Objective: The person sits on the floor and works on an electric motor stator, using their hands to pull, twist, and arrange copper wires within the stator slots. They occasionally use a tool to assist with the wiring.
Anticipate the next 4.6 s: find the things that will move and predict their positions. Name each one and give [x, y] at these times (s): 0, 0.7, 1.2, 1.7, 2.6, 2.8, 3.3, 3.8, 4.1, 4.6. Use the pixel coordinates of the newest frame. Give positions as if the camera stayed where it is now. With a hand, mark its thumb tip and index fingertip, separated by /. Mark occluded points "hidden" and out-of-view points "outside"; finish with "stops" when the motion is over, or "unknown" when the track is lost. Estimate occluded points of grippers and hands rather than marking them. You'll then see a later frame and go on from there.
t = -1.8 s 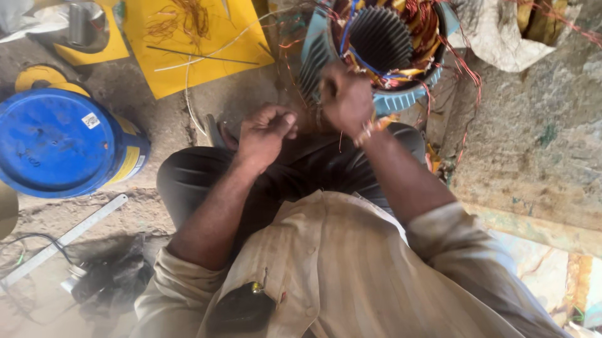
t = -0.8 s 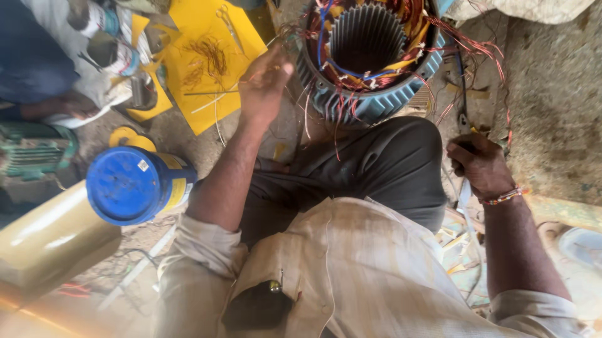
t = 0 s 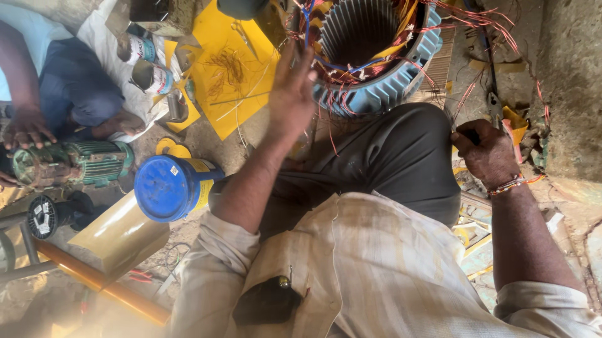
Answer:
left hand: [310, 78]/[309, 48] [277, 43]/[285, 58] [315, 75]/[310, 77] [319, 36]/[311, 33] [226, 94]/[223, 94] [208, 73]/[202, 70] [295, 68]/[292, 59] [292, 45]/[288, 39] [250, 55]/[244, 57] [235, 118]/[246, 115]
right hand: [457, 139]/[462, 136] [465, 149]/[470, 151] [466, 145]/[471, 145] [467, 168]/[470, 167] [474, 173]/[483, 175] [474, 151]/[483, 158] [401, 86]/[426, 73] [389, 91]/[417, 78] [389, 90]/[419, 78] [395, 89]/[425, 81]

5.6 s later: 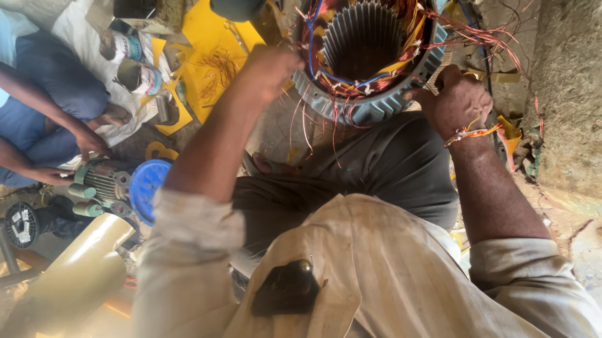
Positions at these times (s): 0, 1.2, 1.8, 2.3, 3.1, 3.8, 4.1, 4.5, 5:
small metal scraping blade: hidden [317, 63] [310, 56] [296, 68] [292, 72] [306, 64] [295, 68] [286, 82] [292, 71]
copper lead wire strands: [304, 120] [307, 95] [302, 96] [292, 94] [297, 95] [293, 90] stops
left hand: [296, 58]/[298, 59] [304, 93]/[309, 92] [303, 94]/[309, 96] [295, 93]/[303, 95] [296, 97]/[304, 99] [306, 109]/[300, 104] [304, 89]/[302, 93] [297, 82]/[298, 86] [294, 83]/[297, 88]
right hand: [410, 94]/[450, 80] [329, 78]/[329, 72] [315, 74]/[314, 66] [314, 79]/[296, 66] [301, 84]/[289, 76] [322, 70]/[306, 59] [316, 72]/[301, 63] [297, 88]/[286, 81] [309, 76]/[296, 65]

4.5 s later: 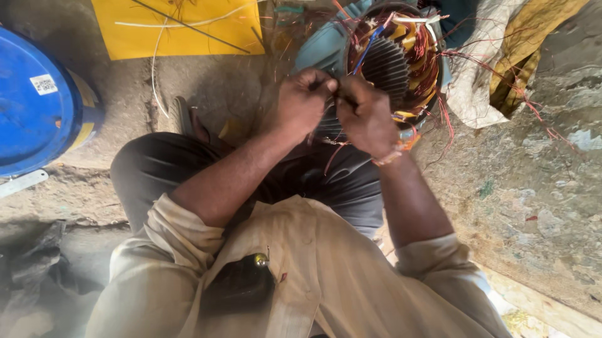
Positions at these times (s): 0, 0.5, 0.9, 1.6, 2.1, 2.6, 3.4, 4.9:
small metal scraping blade: [337, 79] [338, 70] [347, 68] [358, 67] [344, 66] [368, 60] [348, 76] [333, 77]
left hand: [336, 83]/[333, 87] [329, 81]/[328, 87] [326, 81]/[325, 89] [320, 84]/[313, 77] [324, 84]/[315, 78] [324, 97]/[328, 90] [335, 90]/[334, 88] [321, 87]/[316, 76]
right hand: [343, 91]/[338, 78] [352, 85]/[348, 69] [356, 85]/[352, 68] [358, 83]/[356, 68] [349, 85]/[345, 71] [360, 80]/[359, 71] [350, 87]/[348, 71] [348, 85]/[344, 70]

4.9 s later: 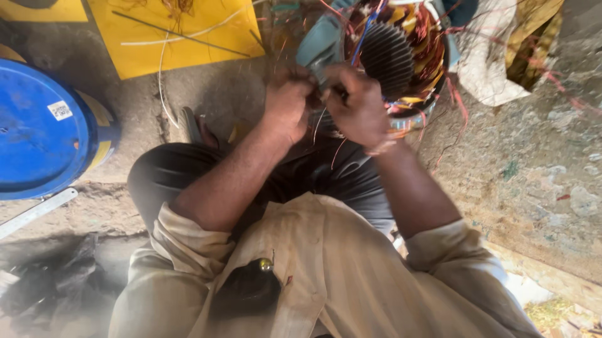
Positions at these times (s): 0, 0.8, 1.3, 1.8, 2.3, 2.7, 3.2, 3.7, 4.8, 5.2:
small metal scraping blade: [321, 75] [344, 65] [332, 72] [338, 60] [334, 83] [345, 66] [330, 75] [349, 68] [336, 78] [339, 66]
copper lead wire strands: [320, 92] [334, 93] [328, 92] [325, 88] [331, 92] [325, 87] [323, 92] [331, 78] [331, 84] [330, 86]
left hand: [312, 85]/[307, 75] [317, 107]/[322, 100] [321, 96]/[321, 90] [319, 84]/[316, 88] [327, 89]/[325, 93] [317, 85]/[314, 85] [313, 88]/[306, 77] [317, 91]/[318, 82] [326, 81]/[320, 86] [325, 82]/[320, 88]
right hand: [337, 81]/[332, 67] [356, 79]/[353, 60] [341, 84]/[334, 66] [342, 86]/[336, 71] [341, 83]/[336, 71] [345, 82]/[342, 69] [345, 83]/[339, 71] [346, 83]/[342, 68] [344, 84]/[338, 72] [345, 80]/[340, 64]

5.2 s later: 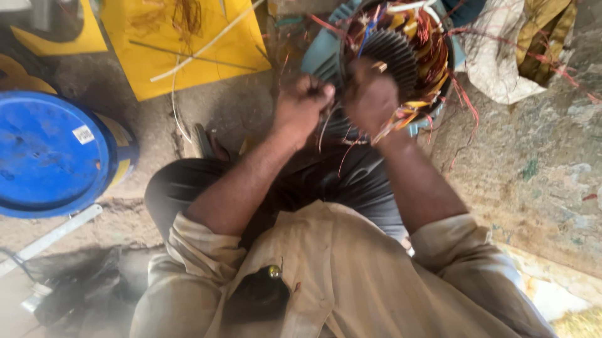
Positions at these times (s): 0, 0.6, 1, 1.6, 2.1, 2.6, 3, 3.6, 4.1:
small metal scraping blade: [344, 73] [340, 77] [327, 99] [359, 67] [335, 77] [342, 79] [329, 136] [330, 90] [337, 70]
copper lead wire strands: [337, 93] [331, 97] [325, 101] [335, 98] [331, 99] [331, 93] [327, 88] [326, 86] [326, 95]
left hand: [331, 89]/[327, 95] [322, 93]/[315, 85] [320, 91]/[312, 87] [306, 112]/[322, 104] [326, 100]/[324, 94] [312, 105]/[319, 98] [316, 93]/[313, 88] [314, 82]/[307, 72] [315, 90]/[313, 83]
right hand: [351, 87]/[345, 72] [354, 91]/[349, 79] [343, 91]/[338, 80] [359, 86]/[361, 72] [349, 87]/[341, 76] [350, 89]/[344, 79] [345, 101]/[347, 91] [343, 91]/[338, 76] [340, 89]/[334, 73]

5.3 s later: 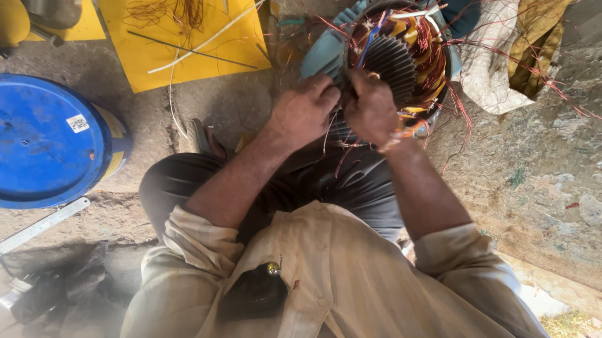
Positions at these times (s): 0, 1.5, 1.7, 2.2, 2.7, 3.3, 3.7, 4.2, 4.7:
small metal scraping blade: [342, 79] [322, 91] [335, 88] [362, 71] [352, 70] [348, 71] [342, 86] [357, 76] [331, 87]
copper lead wire strands: [339, 96] [321, 98] [327, 98] [347, 95] [344, 91] [335, 85] [333, 92] [341, 98] [328, 96]
left hand: [326, 110]/[333, 97] [319, 89]/[317, 82] [318, 88]/[316, 81] [323, 109]/[336, 100] [330, 108]/[329, 102] [327, 82]/[324, 86] [326, 83]/[325, 88] [328, 93]/[321, 87] [326, 92]/[326, 85]
right hand: [356, 88]/[350, 68] [345, 98]/[340, 79] [350, 91]/[346, 77] [367, 84]/[368, 64] [361, 85]/[357, 69] [351, 86]/[343, 72] [350, 89]/[344, 78] [365, 87]/[361, 71] [354, 100]/[348, 86]

